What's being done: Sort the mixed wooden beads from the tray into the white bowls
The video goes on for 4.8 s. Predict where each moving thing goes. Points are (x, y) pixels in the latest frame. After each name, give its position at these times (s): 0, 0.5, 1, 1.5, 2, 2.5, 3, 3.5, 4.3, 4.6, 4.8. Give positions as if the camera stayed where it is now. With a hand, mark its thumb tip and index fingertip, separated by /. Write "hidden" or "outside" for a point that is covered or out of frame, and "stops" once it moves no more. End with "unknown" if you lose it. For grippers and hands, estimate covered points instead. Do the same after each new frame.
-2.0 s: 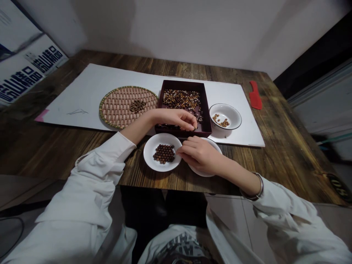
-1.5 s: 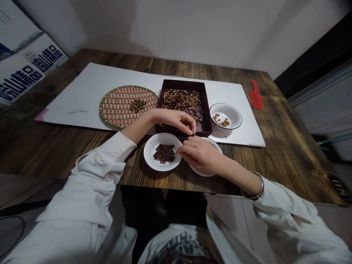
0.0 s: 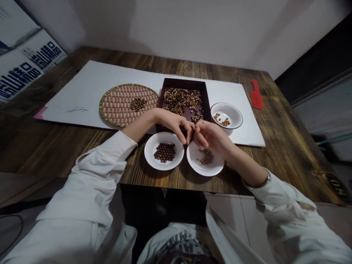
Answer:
small brown wooden bead: (186, 144) (185, 144) (185, 146) (185, 146) (185, 146) (188, 144) (193, 136) hidden hidden hidden hidden
left hand: (185, 146)/(187, 144) (183, 147)/(185, 145) (184, 148)/(186, 145) (185, 148)/(185, 146) (185, 147)/(185, 146) (187, 145)/(187, 146) (190, 138)/(190, 138) (196, 129)/(193, 133) (195, 123)/(192, 125) (194, 120)/(193, 121) (186, 119)/(187, 114)

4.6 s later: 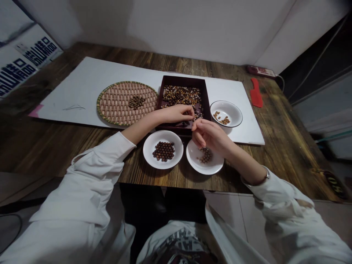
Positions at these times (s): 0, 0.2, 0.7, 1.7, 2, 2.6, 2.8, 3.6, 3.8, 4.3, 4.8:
small brown wooden bead: hidden hidden hidden hidden hidden (193, 122) (192, 123) (191, 129) (191, 131) (187, 141) (184, 144)
left hand: (193, 119)/(193, 119) (186, 117)/(187, 112) (182, 114)/(182, 112) (187, 117)/(191, 116) (188, 118)/(194, 116) (192, 124)/(191, 124) (193, 125)/(192, 126) (195, 133)/(191, 133) (193, 132)/(193, 134) (187, 143)/(184, 142) (185, 148)/(186, 143)

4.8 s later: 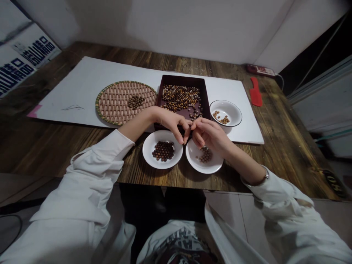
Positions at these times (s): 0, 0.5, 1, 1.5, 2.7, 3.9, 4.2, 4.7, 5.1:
small brown wooden bead: (183, 144) (184, 145) (183, 147) (182, 148) (182, 148) (184, 147) (189, 142) (190, 135) (190, 135)
left hand: (184, 148)/(185, 142) (182, 147)/(185, 146) (182, 149)/(184, 147) (184, 148)/(187, 145) (181, 151)/(184, 147) (183, 149)/(184, 147) (186, 145)/(186, 144) (190, 136)/(190, 138) (190, 136)/(191, 138)

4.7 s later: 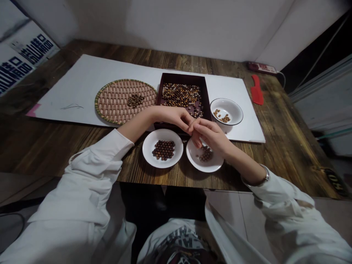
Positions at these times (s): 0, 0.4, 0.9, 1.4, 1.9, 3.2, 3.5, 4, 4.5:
left hand: (191, 135)/(190, 136) (191, 134)/(191, 137) (192, 113)/(194, 111) (186, 114)/(184, 98) (186, 115)/(186, 103) (186, 117)/(189, 113) (185, 116)/(189, 114) (184, 116)/(189, 116) (185, 117)/(193, 116)

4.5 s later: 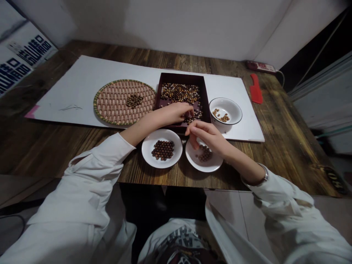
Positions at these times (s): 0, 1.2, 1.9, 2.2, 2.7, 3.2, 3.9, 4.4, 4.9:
left hand: (184, 117)/(192, 116) (194, 118)/(201, 119) (196, 119)/(194, 126) (196, 122)/(196, 126) (195, 125)/(196, 127) (188, 117)/(193, 121) (187, 113)/(188, 118) (180, 106)/(178, 106) (175, 105)/(179, 105)
right hand: (189, 128)/(187, 136) (185, 137)/(182, 144) stops

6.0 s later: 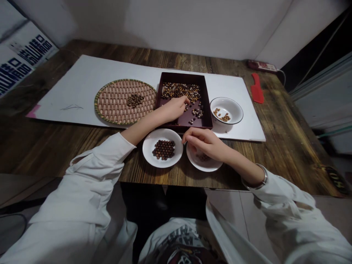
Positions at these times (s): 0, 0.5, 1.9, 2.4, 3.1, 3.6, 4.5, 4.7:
small pale and brown wooden bead: (189, 102) (192, 100) (158, 82) (156, 83) (156, 83) stops
left hand: (184, 103)/(189, 103) (190, 98)/(194, 102) (160, 77)/(156, 69) (156, 74)/(151, 65) (160, 73)/(157, 68) (161, 73)/(160, 70) (163, 69)/(162, 67) (167, 70)/(166, 65)

